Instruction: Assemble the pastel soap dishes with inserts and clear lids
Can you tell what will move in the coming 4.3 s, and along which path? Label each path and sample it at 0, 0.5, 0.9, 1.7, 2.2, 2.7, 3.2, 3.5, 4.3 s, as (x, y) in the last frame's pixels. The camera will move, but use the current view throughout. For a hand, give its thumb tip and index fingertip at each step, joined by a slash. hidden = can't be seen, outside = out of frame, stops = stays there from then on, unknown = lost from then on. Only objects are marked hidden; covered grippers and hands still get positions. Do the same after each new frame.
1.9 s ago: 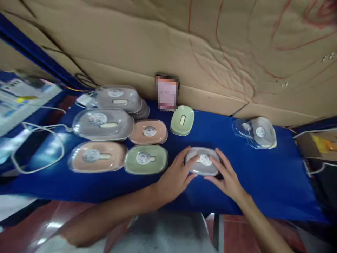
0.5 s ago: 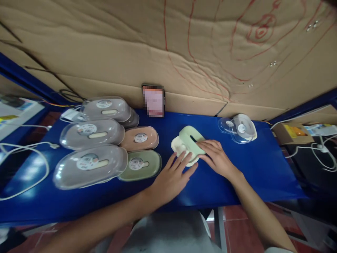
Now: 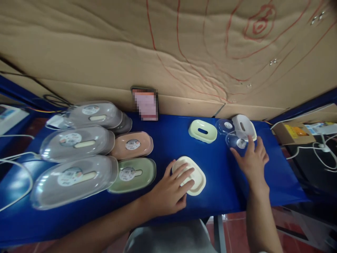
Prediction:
green slotted soap dish: (203, 131) (203, 131) (198, 132) (189, 162) (192, 164) (188, 149) (181, 126) stops
cream soap dish tray: (190, 176) (186, 164) (186, 162) hidden hidden hidden hidden hidden hidden
clear lid with sticker: (239, 143) (216, 151) (223, 153) (218, 152) (193, 161) (189, 146) (181, 123) stops
pale gray slotted soap dish: (244, 127) (244, 127) (244, 127) (244, 127) (244, 127) (244, 127) (244, 127) (242, 127) (218, 136)
clear lid with sticker: (226, 126) (226, 126) (226, 126) (226, 126) (226, 126) (226, 126) (224, 128) (202, 145) (182, 153)
left hand: (187, 193)/(193, 184) (179, 176)/(183, 171) (173, 174)/(184, 168) (177, 175)/(186, 167) (180, 176)/(190, 164) (180, 177)/(191, 170) (179, 178)/(189, 171) (182, 179)/(190, 172) (176, 171)/(180, 160)
right hand: (230, 147)/(246, 135) (216, 163)/(219, 147) (200, 145)/(197, 137) (208, 170)/(207, 155) (198, 178)/(194, 161) (192, 161)/(187, 145) (211, 141)/(215, 129) (229, 141)/(236, 130) (239, 161)/(239, 154)

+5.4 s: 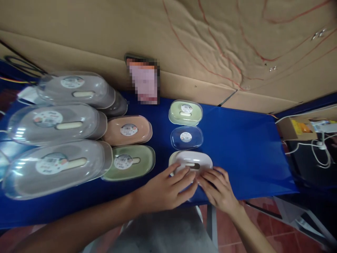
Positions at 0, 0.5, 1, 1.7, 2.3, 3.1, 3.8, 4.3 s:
green slotted soap dish: (185, 113) (185, 113) (185, 113) (185, 113) (185, 113) (185, 113) (190, 125) (189, 121)
clear lid with sticker: (186, 110) (186, 110) (186, 110) (186, 110) (186, 110) (189, 121) (193, 107) (193, 107)
pale gray slotted soap dish: (193, 164) (187, 161) (187, 164) (187, 164) (194, 155) (222, 125) stops
clear lid with sticker: (186, 138) (186, 138) (193, 136) (186, 160) (194, 153) (225, 123) stops
green slotted soap dish: (129, 162) (129, 162) (129, 162) (129, 162) (129, 162) (167, 164) (173, 161) (173, 162)
clear lid with sticker: (125, 162) (125, 162) (125, 162) (125, 162) (125, 162) (165, 164) (163, 142) (163, 142)
left hand: (189, 188)/(195, 182) (183, 176)/(185, 174) (185, 179)/(188, 170) (184, 172)/(188, 162) (186, 176)/(188, 165) (167, 179)/(177, 172) (180, 176)/(180, 166) (177, 177)/(181, 169)
right hand: (205, 184)/(194, 179) (197, 179)/(188, 174) (199, 148)/(197, 133) (198, 172)/(191, 164) (204, 166)/(201, 156) (191, 134)/(190, 123) (191, 137)/(185, 128) (219, 129)/(220, 116)

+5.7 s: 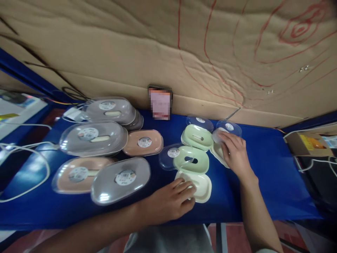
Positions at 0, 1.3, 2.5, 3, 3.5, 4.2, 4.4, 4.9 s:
gray slotted soap dish: (121, 181) (155, 179) (158, 180) (168, 187) stops
pale gray slotted soap dish: (222, 139) (231, 149) stops
clear lid with sticker: (172, 155) (189, 153) hidden hidden hidden hidden hidden hidden
cream soap dish tray: (194, 186) (197, 195) stops
peach slotted soap dish: (82, 175) (82, 175) (82, 175) (83, 178) (96, 198) (125, 176) (134, 169) (137, 159)
clear lid with sticker: (79, 174) (79, 174) (79, 174) (82, 174) (98, 177) stops
peach slotted soap dish: (144, 143) (144, 143) (144, 143) (147, 145) hidden hidden hidden (169, 133)
clear lid with sticker: (144, 141) (144, 141) (153, 128) (163, 128) stops
gray slotted soap dish: (94, 138) (94, 138) (94, 138) (94, 138) (97, 143) (166, 148) (166, 148) (168, 145)
clear lid with sticker: (90, 134) (90, 134) (90, 134) (90, 134) (89, 136) (192, 139) hidden hidden
left hand: (190, 202)/(193, 199) (155, 177)/(157, 169) (144, 211)/(153, 205) (87, 194)/(80, 177) (82, 197)/(84, 192) (134, 189)/(139, 181) (142, 182)/(148, 173) (144, 169)/(154, 159)
right hand: (222, 144)/(217, 135) (199, 161)/(191, 155) (152, 146)/(143, 141) (144, 155)/(144, 151) (105, 157)/(88, 138) (197, 151)/(194, 136) (180, 160)/(174, 147) (172, 153)/(171, 151)

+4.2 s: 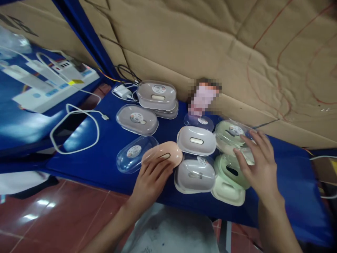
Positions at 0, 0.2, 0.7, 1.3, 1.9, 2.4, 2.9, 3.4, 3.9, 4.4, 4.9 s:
peach slotted soap dish: (163, 157) (171, 152) (174, 144) (174, 149) stops
clear lid with sticker: (135, 153) (135, 153) (135, 153) (142, 153) (140, 159) stops
gray slotted soap dish: (196, 141) (196, 141) (203, 138) (209, 130) (236, 138) stops
cream soap dish tray: hidden hidden hidden (206, 148) (200, 140) (201, 144) stops
gray slotted soap dish: (137, 120) (137, 120) (137, 120) (137, 120) (139, 121) (138, 120) (139, 126) (143, 130) (147, 132) stops
gray slotted soap dish: (157, 96) (157, 96) (157, 96) (157, 96) (157, 96) (157, 96) (157, 96) (157, 96) (160, 97) (157, 103) (145, 101)
clear lid with sticker: (158, 90) (158, 90) (158, 90) (158, 90) (158, 90) (158, 90) (158, 90) (158, 90) (162, 89) (158, 92) (175, 92)
left hand: (169, 171)/(175, 165) (176, 166)/(183, 159) (179, 155)/(190, 149) (149, 161)/(150, 150) (139, 129)/(137, 112) (131, 112)/(133, 111) (128, 107)/(132, 112) (133, 115)/(135, 109) (138, 122)/(142, 115) (155, 116)/(143, 86) (143, 101)/(135, 89)
right hand: (235, 151)/(240, 136) (217, 155)/(215, 142) (214, 147)/(211, 145) (225, 143)/(221, 139) (186, 143)/(179, 142) (153, 130)/(138, 122) (148, 139)/(138, 129) (144, 139)/(151, 135) (165, 99)/(161, 90) (164, 98)/(161, 89) (158, 105)/(154, 102)

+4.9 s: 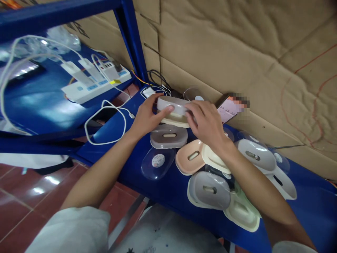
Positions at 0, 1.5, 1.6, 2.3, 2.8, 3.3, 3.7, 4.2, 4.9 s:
gray slotted soap dish: (210, 190) (210, 190) (210, 190) (210, 190) (210, 190) (210, 190) (212, 188) (223, 174) (221, 176)
cream soap dish tray: (242, 212) (242, 212) (242, 212) (242, 212) (242, 212) (242, 212) (242, 211) (247, 211) (255, 209)
gray slotted soap dish: (174, 108) (174, 102) (174, 102) (170, 99) (167, 106) stops
gray slotted soap dish: hidden (191, 124) (191, 123) (187, 119) (245, 166) (303, 214) (307, 212) stops
cream soap dish tray: hidden hidden hidden (183, 126) (190, 128) stops
left hand: (172, 107)/(165, 95) (169, 110)/(165, 100) (169, 110)/(165, 100) (168, 106)/(163, 99) (167, 106)/(159, 97) (164, 120)/(162, 116) (215, 204)/(219, 199) (225, 189)/(232, 188) (203, 205)/(210, 204)
right hand: (188, 114)/(183, 110) (193, 122)/(192, 120) (190, 126)/(190, 123) (189, 121)/(190, 121) unknown

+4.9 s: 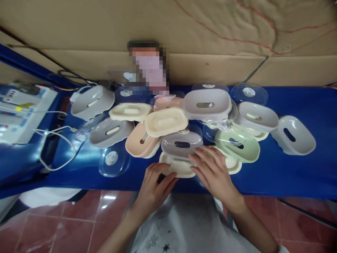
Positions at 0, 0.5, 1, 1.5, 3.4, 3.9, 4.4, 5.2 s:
gray slotted soap dish: (182, 144) (176, 161) (173, 166) (167, 168) hidden (322, 125) (325, 127) (325, 127)
clear lid with sticker: (184, 133) (184, 133) (182, 137) (170, 156) hidden (330, 120) (334, 124) (334, 124)
green slotted soap dish: (237, 144) (237, 144) (237, 144) (237, 144) (237, 144) (237, 144) (225, 153) (192, 164)
cream soap dish tray: (224, 161) (224, 161) (224, 161) (224, 161) (224, 161) (195, 165) (202, 166) hidden
left hand: (173, 176)/(176, 174) (166, 175)/(171, 168) (168, 180)/(168, 170) (165, 182)/(152, 162) (211, 192)/(223, 182) (186, 177)/(193, 176) (191, 176)/(198, 170) (182, 175)/(188, 166)
right hand: (196, 168)/(189, 157) (190, 181)/(182, 176) (193, 153)/(184, 141) (188, 174)/(175, 163) unknown

